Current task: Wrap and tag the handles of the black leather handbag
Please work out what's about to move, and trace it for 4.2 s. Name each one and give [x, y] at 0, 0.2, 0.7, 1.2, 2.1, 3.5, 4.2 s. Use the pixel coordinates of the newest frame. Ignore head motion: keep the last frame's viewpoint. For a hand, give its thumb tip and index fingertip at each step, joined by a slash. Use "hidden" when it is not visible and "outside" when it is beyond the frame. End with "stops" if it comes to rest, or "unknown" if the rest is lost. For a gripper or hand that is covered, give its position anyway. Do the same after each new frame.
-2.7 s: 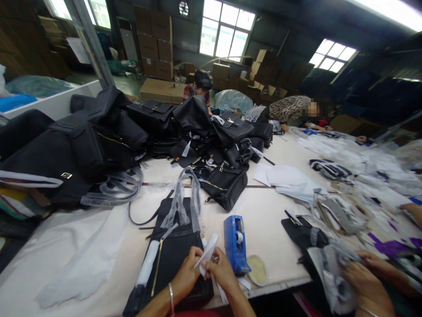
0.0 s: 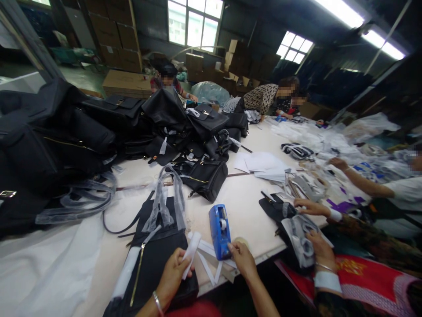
piece of clear tape: hidden hidden [228, 260] [229, 259] [228, 260] [189, 251] hidden
left hand: [192, 256]/[189, 261] [192, 256]/[189, 261] [192, 255]/[189, 260] [192, 255]/[189, 260] [192, 255]/[189, 261] [190, 255]/[189, 258] [189, 240]/[190, 252]
right hand: [230, 245]/[230, 251] [231, 245]/[233, 253] [229, 257]/[233, 266] [228, 258]/[232, 264] [227, 260]/[232, 265] [195, 257]/[189, 249] [195, 248]/[198, 229]

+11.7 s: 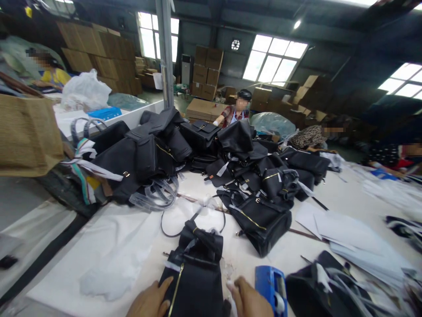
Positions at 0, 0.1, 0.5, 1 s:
black leather handbag with gold zipper: [196, 282] [196, 280] [195, 268] [196, 255]
left hand: [163, 304]/[170, 279] [164, 301]/[172, 278] [193, 236]/[195, 231] [206, 231]/[207, 229]
right hand: [230, 281]/[230, 280] [223, 265]/[225, 257] [214, 232]/[208, 229] [212, 227]/[210, 231]

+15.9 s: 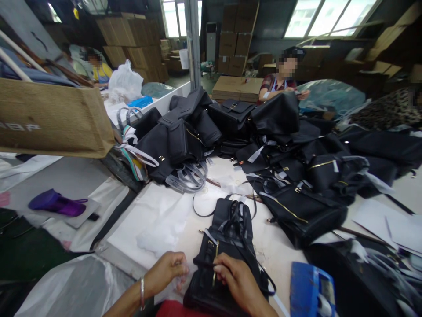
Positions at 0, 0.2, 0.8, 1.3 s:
left hand: [191, 270]/[185, 274] [192, 274]/[185, 275] [193, 279]/[189, 282] [193, 269]/[190, 278]
right hand: [220, 267]/[217, 274] [222, 269]/[218, 276] [221, 278]/[214, 283] [219, 268]/[217, 264]

